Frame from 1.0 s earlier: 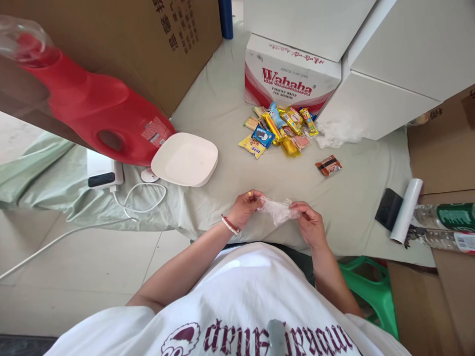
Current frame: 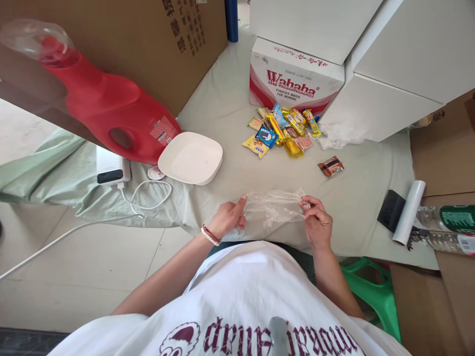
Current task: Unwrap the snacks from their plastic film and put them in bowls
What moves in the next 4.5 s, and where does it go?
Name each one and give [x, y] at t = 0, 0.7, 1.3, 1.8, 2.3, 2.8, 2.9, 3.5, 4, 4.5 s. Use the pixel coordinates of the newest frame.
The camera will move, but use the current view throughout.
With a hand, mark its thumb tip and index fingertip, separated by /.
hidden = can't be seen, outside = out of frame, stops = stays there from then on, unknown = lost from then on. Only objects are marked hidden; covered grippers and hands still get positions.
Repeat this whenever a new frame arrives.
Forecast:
clear plastic film sheet: [275, 208] [284, 208] [274, 200] [282, 190] [281, 181] [291, 178] [292, 178] [281, 181] [267, 187] [274, 196]
left hand: [248, 195]/[241, 220] [287, 208]/[269, 188] [242, 188]/[240, 192] [263, 200]/[267, 204] [261, 177]/[262, 169] [278, 170]/[272, 169] [278, 176]/[274, 165] [254, 171]/[252, 180] [245, 171]/[244, 182] [247, 181]/[237, 173]
right hand: [304, 209]/[304, 219] [300, 219]/[299, 231] [309, 215]/[305, 221] [302, 203]/[300, 209] [302, 202]/[297, 199] [300, 202]/[297, 201] [302, 202]/[298, 201] [313, 197]/[311, 184] [288, 194]/[279, 193] [295, 235]/[288, 228]

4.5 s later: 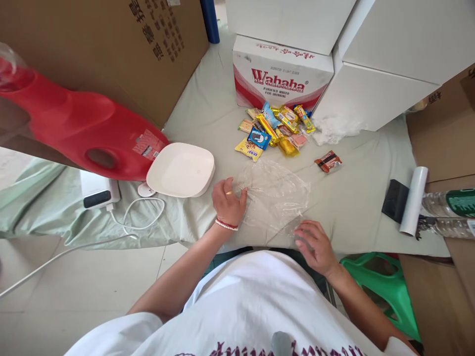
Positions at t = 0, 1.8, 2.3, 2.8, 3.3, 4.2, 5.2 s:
blue cookie packet: [258, 138] [258, 138] [258, 138] [258, 138] [258, 138] [254, 138] [243, 148]
pale yellow snack packet: [249, 149] [249, 149] [249, 149] [249, 149] [249, 149] [249, 149] [240, 154]
left hand: [243, 187]/[233, 180] [253, 206]/[247, 187] [261, 218]/[251, 190] [255, 210]/[250, 190] [251, 205]/[246, 189] [255, 204]/[248, 183] [254, 202]/[248, 183]
right hand: [299, 239]/[292, 232] [316, 172]/[315, 181] [304, 196]/[308, 199] [302, 212]/[307, 201] [300, 202]/[295, 200] [260, 143]/[259, 132] [241, 154]/[247, 149]

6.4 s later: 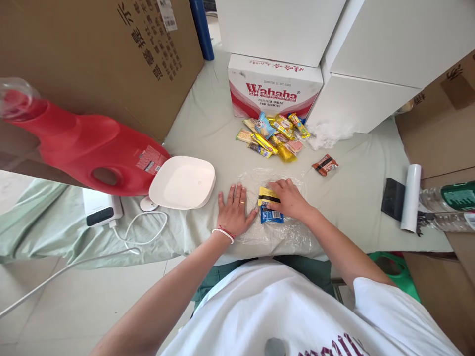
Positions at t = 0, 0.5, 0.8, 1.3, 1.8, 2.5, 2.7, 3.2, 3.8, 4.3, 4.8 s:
clear plastic film sheet: [273, 213] [273, 213] [273, 213] [273, 213] [273, 206] [267, 191] [265, 189] [272, 197] [274, 200] [279, 201] [264, 195]
blue cookie packet: [272, 216] [268, 218] [274, 207] [269, 205] [269, 205] hidden hidden hidden hidden [259, 196] [258, 197]
pale yellow snack packet: [268, 198] [268, 211] [274, 202] [272, 199] [272, 199] [272, 199] [272, 199] [268, 195] [268, 198] [272, 198] [264, 194]
right hand: [269, 204]/[269, 187] [270, 223]/[265, 203] [279, 210]/[270, 195] [281, 221]/[277, 209] [292, 226]/[285, 226] [275, 177]/[272, 166] [270, 178]/[268, 170] [271, 205]/[263, 205] [270, 210]/[259, 211] [299, 207]/[295, 201] [271, 191]/[270, 193]

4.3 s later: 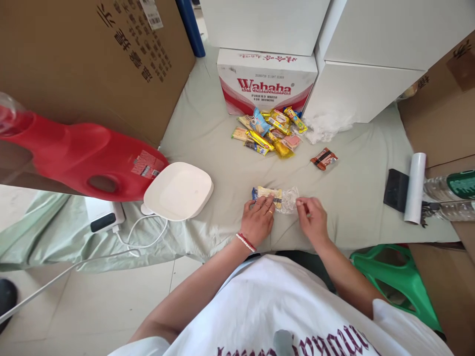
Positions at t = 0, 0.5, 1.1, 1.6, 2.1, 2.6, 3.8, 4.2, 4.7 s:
clear plastic film sheet: [275, 200] [260, 194] [262, 194] [241, 223] [207, 199] [183, 182] [171, 190] stops
blue cookie packet: [255, 195] [255, 196] [262, 197] [241, 224] [207, 199] [183, 181] [171, 188] stops
pale yellow snack packet: [269, 197] [261, 193] [261, 190] [242, 215] hidden hidden [172, 200] stops
clear plastic film sheet: hidden hidden hidden hidden hidden [318, 136] [285, 222] [286, 217] [292, 212]
left hand: [269, 214]/[276, 206] [269, 214]/[277, 204] [245, 226]/[248, 218] [247, 224]/[245, 210] unknown
right hand: [296, 204]/[293, 199] [268, 190]/[267, 192] [260, 200]/[258, 189] [255, 224]/[252, 206] [313, 219]/[309, 218] [318, 146]/[317, 144] [295, 214]/[296, 213] [313, 205]/[316, 205] [309, 198]/[312, 199]

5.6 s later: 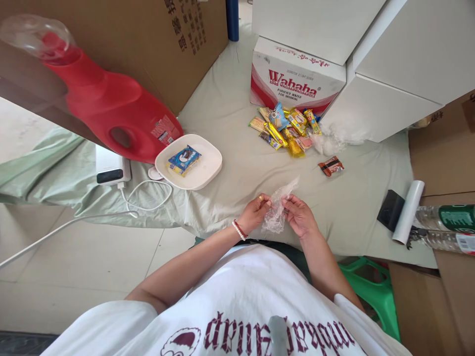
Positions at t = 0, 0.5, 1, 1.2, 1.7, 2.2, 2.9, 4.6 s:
clear plastic film sheet: [278, 206] [289, 196] [281, 199] [274, 201] [273, 206] [273, 199] stops
left hand: [274, 200]/[269, 203] [282, 203]/[276, 206] [268, 193]/[264, 198] [251, 185]/[250, 190] [260, 198]/[258, 180] [253, 171]/[251, 174] [263, 194]/[259, 175] [238, 175]/[239, 165]
right hand: [285, 198]/[285, 198] [286, 195]/[289, 200] [293, 197]/[294, 201] [300, 198]/[301, 201] [295, 197]/[298, 200] [301, 195]/[301, 196] [285, 208]/[293, 191] unknown

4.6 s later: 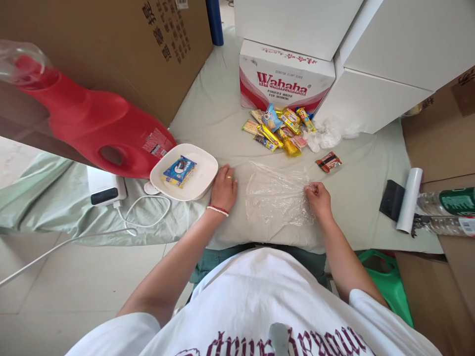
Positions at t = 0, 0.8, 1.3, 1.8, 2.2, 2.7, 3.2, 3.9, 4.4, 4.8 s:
clear plastic film sheet: [273, 201] [274, 201] [274, 201] [274, 201] [274, 201] [274, 201] [274, 201] [273, 195] [273, 187] [262, 187]
golden yellow snack packet: [290, 146] [290, 146] [290, 146] [281, 168] [271, 190] [274, 195] [270, 195] stops
left hand: [236, 181]/[236, 171] [262, 192]/[259, 175] [262, 191]/[254, 172] [262, 192]/[255, 172] [257, 188]/[255, 172] [251, 193]/[257, 179] [254, 204]/[254, 183] [245, 215]/[249, 202] [242, 188]/[237, 184] [252, 186]/[247, 182]

